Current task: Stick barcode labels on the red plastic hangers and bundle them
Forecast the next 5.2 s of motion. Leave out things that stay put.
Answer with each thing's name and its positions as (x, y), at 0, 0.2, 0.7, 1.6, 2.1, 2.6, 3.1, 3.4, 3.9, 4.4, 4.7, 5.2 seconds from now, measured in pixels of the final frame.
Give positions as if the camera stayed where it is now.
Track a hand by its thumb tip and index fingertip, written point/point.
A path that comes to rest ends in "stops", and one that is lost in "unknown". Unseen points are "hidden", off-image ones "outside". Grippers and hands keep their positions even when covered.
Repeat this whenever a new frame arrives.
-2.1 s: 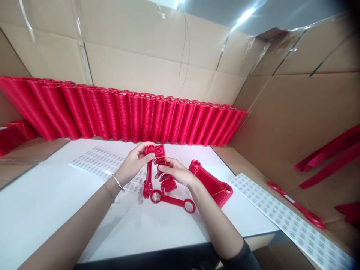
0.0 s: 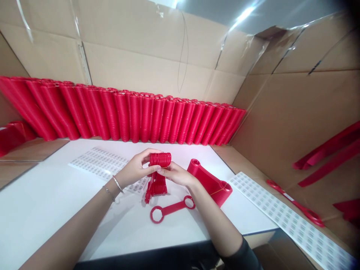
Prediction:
bundle of red plastic hangers: (158, 176) (157, 178) (159, 169) (159, 170) (159, 170) (153, 182) (148, 176) (142, 173) (146, 176) (147, 180) (151, 184) (157, 184)
single red plastic hanger: (173, 208) (173, 208) (173, 208) (173, 208) (173, 208) (173, 208) (170, 209) (179, 179) (156, 173) hidden hidden hidden
left hand: (160, 167)/(163, 154) (160, 167)/(163, 151) (158, 158)/(155, 147) (158, 158)/(156, 149) (156, 157)/(157, 146) (162, 166)/(161, 151) (154, 155)/(153, 146) (145, 147)/(145, 143) (151, 153)/(150, 148) (154, 156)/(153, 149) (152, 154)/(152, 150) (159, 159)/(157, 154)
right hand: (158, 168)/(150, 169) (155, 177)/(147, 168) (157, 167)/(154, 162) (154, 171)/(152, 171) (154, 171)/(153, 170) (148, 181)/(142, 179) (173, 215)/(169, 212) (182, 183)/(178, 183) (153, 167)/(151, 157) (159, 168)/(155, 162) (157, 168)/(154, 165) (160, 170)/(160, 161)

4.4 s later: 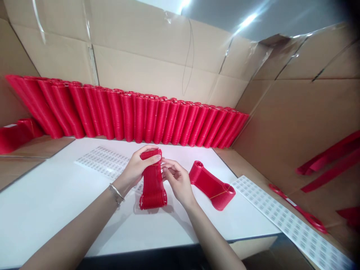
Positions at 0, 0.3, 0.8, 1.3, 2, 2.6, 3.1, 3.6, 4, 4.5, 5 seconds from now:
bundle of red plastic hangers: (152, 179) (156, 184) (162, 183) (162, 186) (162, 194) (149, 216) (153, 208) (160, 200) stops
left hand: (159, 156)/(158, 149) (158, 154)/(157, 150) (164, 159)/(162, 155) (169, 167)/(168, 157) (170, 167)/(168, 161) (170, 200)/(178, 192) (172, 185)/(177, 178) (174, 180)/(178, 171) (174, 181)/(177, 173) (176, 181)/(178, 173) (175, 180)/(178, 170)
right hand: (164, 168)/(160, 162) (162, 168)/(159, 165) (165, 170)/(165, 161) (167, 171)/(166, 170) (171, 175)/(170, 176) (174, 168)/(175, 172) (183, 192)/(177, 195) (173, 184)/(173, 172) (170, 182)/(167, 174) (175, 174)/(175, 175) (175, 178)/(174, 174)

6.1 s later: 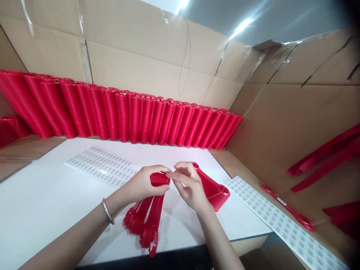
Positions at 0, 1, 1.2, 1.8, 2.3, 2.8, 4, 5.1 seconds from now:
bundle of red plastic hangers: (150, 210) (156, 199) (156, 201) (156, 200) (154, 198) (155, 195) (154, 177) (153, 178)
left hand: (167, 186)/(174, 177) (167, 175)/(167, 170) (169, 177)/(169, 171) (168, 176)/(168, 169) (166, 175)/(166, 168) (165, 170)/(166, 163) (160, 168)/(163, 169) (160, 176)/(168, 169)
right hand: (174, 178)/(165, 178) (167, 189)/(168, 190) (164, 190)/(165, 186) (164, 195)/(163, 183) (172, 195)/(167, 192) (165, 188)/(158, 175) (163, 175)/(165, 170) (158, 176)/(155, 169)

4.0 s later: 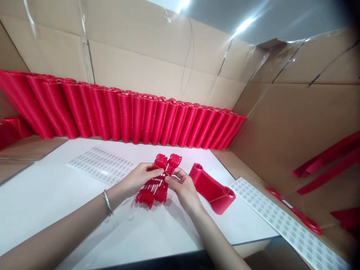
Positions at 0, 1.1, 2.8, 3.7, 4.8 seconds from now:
bundle of red plastic hangers: (159, 180) (158, 181) hidden (51, 153) (51, 153)
rubber-banded stack of red plastic hangers: (211, 188) (211, 188) (191, 178) (159, 157) (160, 158)
left hand: (163, 170)/(166, 171) (164, 178)/(171, 171) unknown
right hand: (167, 177)/(168, 172) (162, 178)/(158, 171) (198, 178)/(195, 180) (198, 180)/(194, 177) outside

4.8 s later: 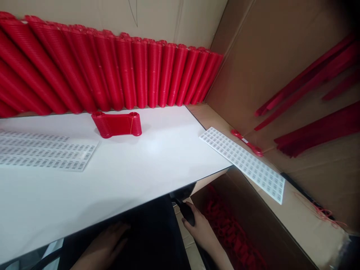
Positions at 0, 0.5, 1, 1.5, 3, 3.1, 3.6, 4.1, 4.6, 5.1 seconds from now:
rubber-banded stack of red plastic hangers: (118, 124) (118, 124) (118, 124) (112, 127) (78, 115) stops
small stack of red plastic hangers: hidden hidden hidden hidden (109, 120) (107, 119) (116, 126) (118, 124) (105, 133) (101, 140)
sheet of barcode labels: (37, 151) (37, 151) (37, 151) (37, 151) (37, 151) (37, 151) (30, 153) (86, 154) stops
right hand: (186, 218)/(185, 202) (186, 219)/(185, 205) (153, 198)/(152, 201) (126, 115)/(132, 119) (122, 125)/(116, 127) (128, 129)/(122, 132) (131, 136)/(123, 135) (130, 135)/(124, 134) (124, 145)/(116, 142) (122, 154)/(114, 153)

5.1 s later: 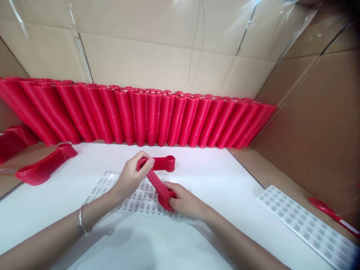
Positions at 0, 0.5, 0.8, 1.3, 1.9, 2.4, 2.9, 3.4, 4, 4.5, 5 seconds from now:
small stack of red plastic hangers: (156, 182) (158, 183) (159, 180) (170, 173) (166, 177) (166, 175) (165, 176) (164, 177) (162, 178) (166, 176) (163, 180)
sheet of barcode labels: (139, 195) (139, 195) (139, 195) (138, 201) (136, 204) stops
white barcode label: hidden hidden hidden hidden hidden (164, 177) (164, 177) (164, 178) (162, 179) (159, 193) (157, 201)
left hand: (153, 158)/(151, 164) (152, 156)/(144, 168) (154, 154)/(153, 161) (155, 205)/(155, 206) (157, 190)/(156, 192) (163, 174)/(161, 180) (163, 173)/(160, 181) (161, 176)/(159, 182) (152, 163)/(157, 159) (150, 175)/(151, 182) (154, 186)/(157, 188)
right hand: (170, 203)/(164, 200) (171, 205)/(166, 200) (173, 201)/(168, 197) (179, 192)/(174, 189) (176, 196)/(171, 192) (176, 193)/(169, 189) (177, 194)/(171, 191) (176, 196)/(170, 192) (176, 199)/(169, 194) (178, 195)/(166, 184) (177, 198)/(169, 194)

